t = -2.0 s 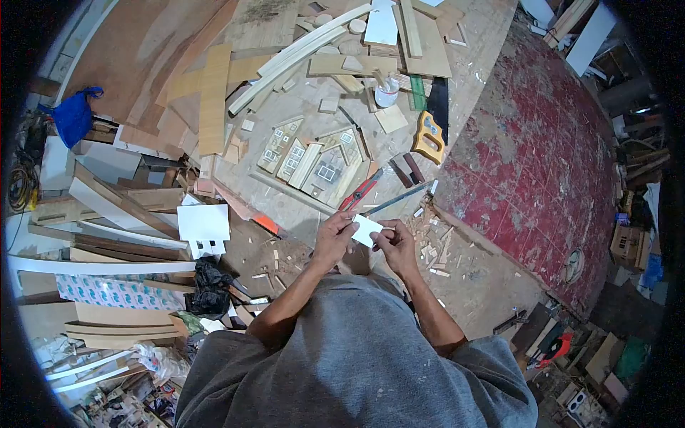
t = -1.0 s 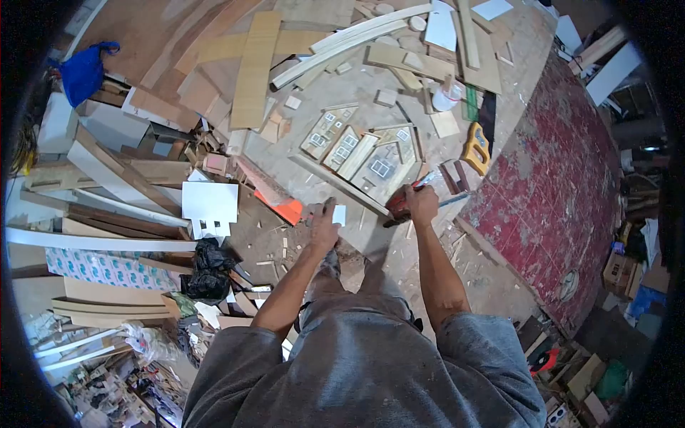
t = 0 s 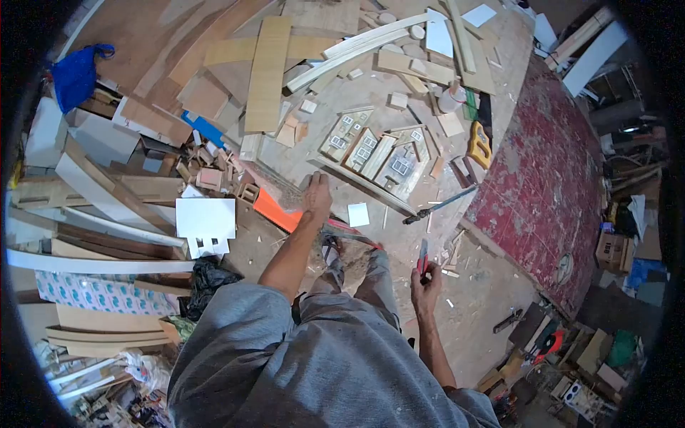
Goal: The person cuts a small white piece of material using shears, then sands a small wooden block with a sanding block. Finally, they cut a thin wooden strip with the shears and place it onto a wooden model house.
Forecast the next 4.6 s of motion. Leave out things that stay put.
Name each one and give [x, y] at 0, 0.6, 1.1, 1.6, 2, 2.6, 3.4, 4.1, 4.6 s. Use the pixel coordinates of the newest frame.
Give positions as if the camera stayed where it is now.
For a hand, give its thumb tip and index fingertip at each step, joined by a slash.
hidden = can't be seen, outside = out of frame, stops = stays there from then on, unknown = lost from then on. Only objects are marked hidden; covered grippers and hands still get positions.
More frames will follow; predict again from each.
red utility knife: [423, 262] [438, 265] [458, 250] stops
left hand: [326, 186]/[326, 184] [374, 148]/[381, 147] [378, 141]/[381, 142] [378, 145]/[376, 147] [381, 150]/[375, 152] [379, 152]/[385, 139] stops
right hand: [417, 269]/[423, 265] [430, 273]/[438, 268] [451, 258]/[457, 254] stops

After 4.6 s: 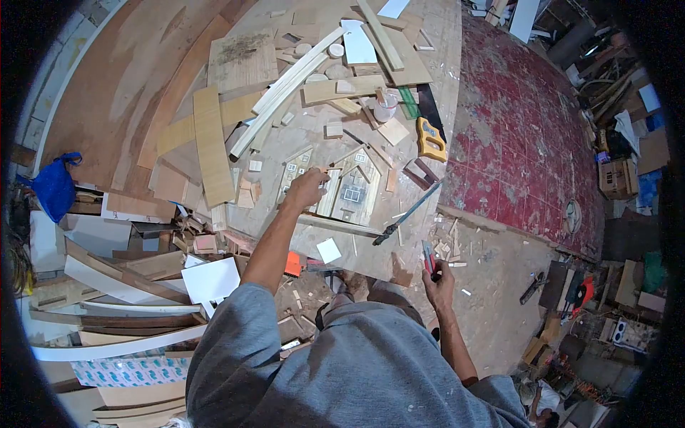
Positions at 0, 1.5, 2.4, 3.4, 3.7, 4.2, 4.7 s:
red utility knife: [429, 259] [430, 263] [386, 277] [337, 253] stops
left hand: [324, 190]/[326, 179] [324, 192]/[327, 177] [311, 247]/[308, 234] [328, 260]/[328, 244] stops
right hand: [425, 270]/[433, 263] [424, 272]/[432, 266] [384, 287]/[393, 281] [335, 265]/[340, 260] stops

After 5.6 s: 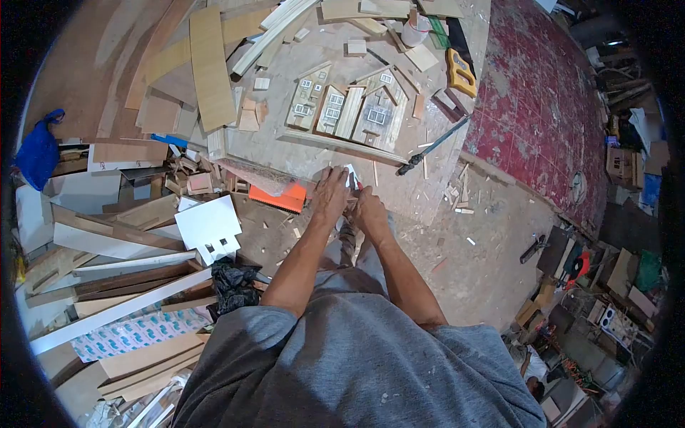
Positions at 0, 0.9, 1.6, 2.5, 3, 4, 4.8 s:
red utility knife: [359, 185] [364, 198] [358, 181] [358, 182] [361, 192] [369, 176] [359, 168]
left hand: [346, 190]/[345, 170] [346, 191]/[344, 171] [347, 190]/[347, 168] [347, 188]/[345, 169] [345, 191]/[344, 170] [346, 189]/[342, 175] [338, 197]/[333, 181]
right hand: [351, 205]/[366, 196] [364, 214]/[371, 209] [357, 197]/[364, 191] [354, 197]/[364, 195] [360, 207]/[367, 203] [362, 182]/[368, 182] [352, 172]/[357, 166]

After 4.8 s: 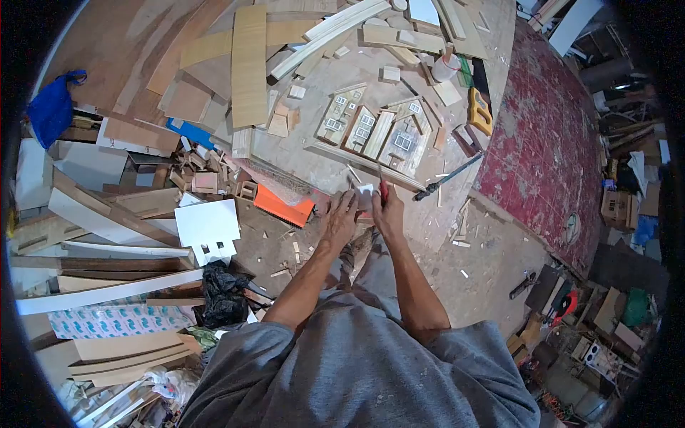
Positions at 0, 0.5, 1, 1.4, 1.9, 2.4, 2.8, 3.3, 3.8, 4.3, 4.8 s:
red utility knife: [383, 188] [378, 207] [378, 202] [377, 201] [377, 202] [377, 202] [378, 204] [379, 207] [379, 208] [378, 209] [380, 214]
left hand: [358, 213]/[356, 197] [369, 211]/[372, 191] stops
right hand: [376, 191]/[381, 186] [375, 214]/[381, 220] [375, 210]/[380, 216] [372, 214]/[382, 215] [373, 211]/[379, 215] [369, 216]/[381, 215] [375, 216]/[381, 218] [377, 221]/[382, 219] [377, 221]/[382, 222] [377, 222]/[382, 223] [377, 227]/[383, 228]

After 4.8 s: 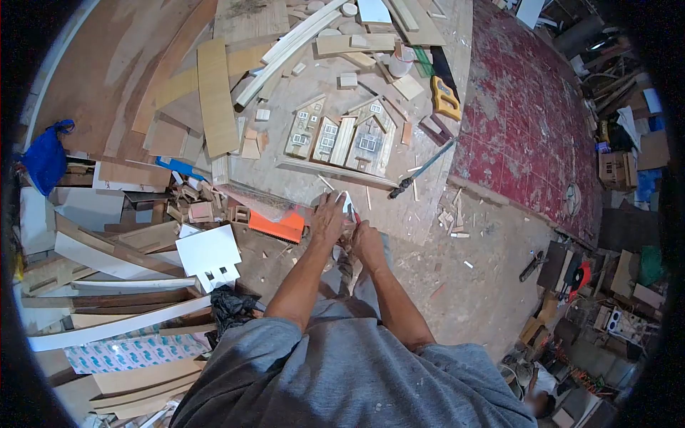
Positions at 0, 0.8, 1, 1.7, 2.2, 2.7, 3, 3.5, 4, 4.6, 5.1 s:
red utility knife: [356, 217] [367, 231] [358, 208] [353, 206] [355, 214] [361, 228] [363, 215] [352, 205] [354, 212] [369, 238] [355, 205]
left hand: [343, 215]/[343, 195] [342, 215]/[342, 194] [342, 214]/[342, 193] [343, 216]/[342, 195] [344, 215]/[342, 195] [345, 217]/[343, 197] [343, 215]/[341, 194] [342, 214]/[343, 197] [343, 214]/[343, 196] [346, 218]/[343, 201] [337, 227]/[335, 209]
right hand: [355, 231]/[362, 230] [364, 242]/[370, 242] [357, 217]/[364, 220] [350, 217]/[357, 217] [357, 227]/[362, 228] [356, 238]/[365, 238] [362, 225]/[367, 227] [351, 215]/[359, 217] [351, 224]/[360, 225] [369, 247]/[375, 250] [353, 215]/[361, 215]

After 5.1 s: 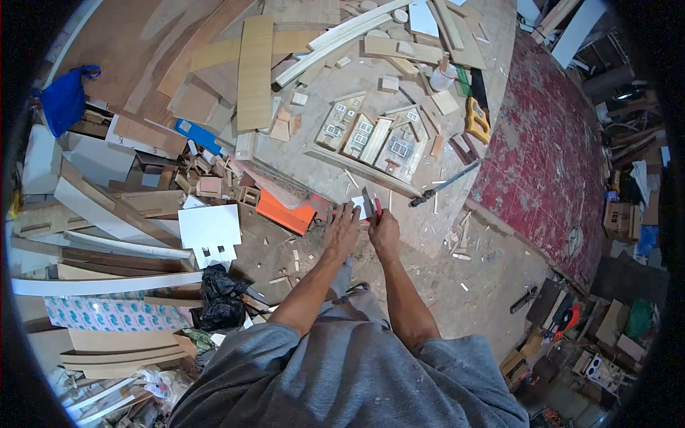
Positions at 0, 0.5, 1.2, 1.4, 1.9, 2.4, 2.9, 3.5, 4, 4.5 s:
red utility knife: [377, 207] [378, 192] [374, 214] [374, 212] [373, 210] [374, 213] [374, 214] [374, 217] [376, 224] [381, 240]
left hand: [354, 224]/[356, 207] [356, 218]/[357, 204] [362, 218]/[367, 199] [362, 216]/[366, 199] [365, 216]/[366, 199] [366, 216]/[366, 200] [366, 216]/[365, 198] [361, 218]/[367, 198] stops
right hand: [373, 216]/[380, 217] [374, 197]/[380, 195] [372, 216]/[377, 225] [372, 215]/[377, 223] [369, 218]/[374, 224] [370, 217]/[376, 225] [370, 225]/[377, 228] [372, 226]/[378, 233] [372, 236]/[378, 239] [376, 243]/[383, 249]

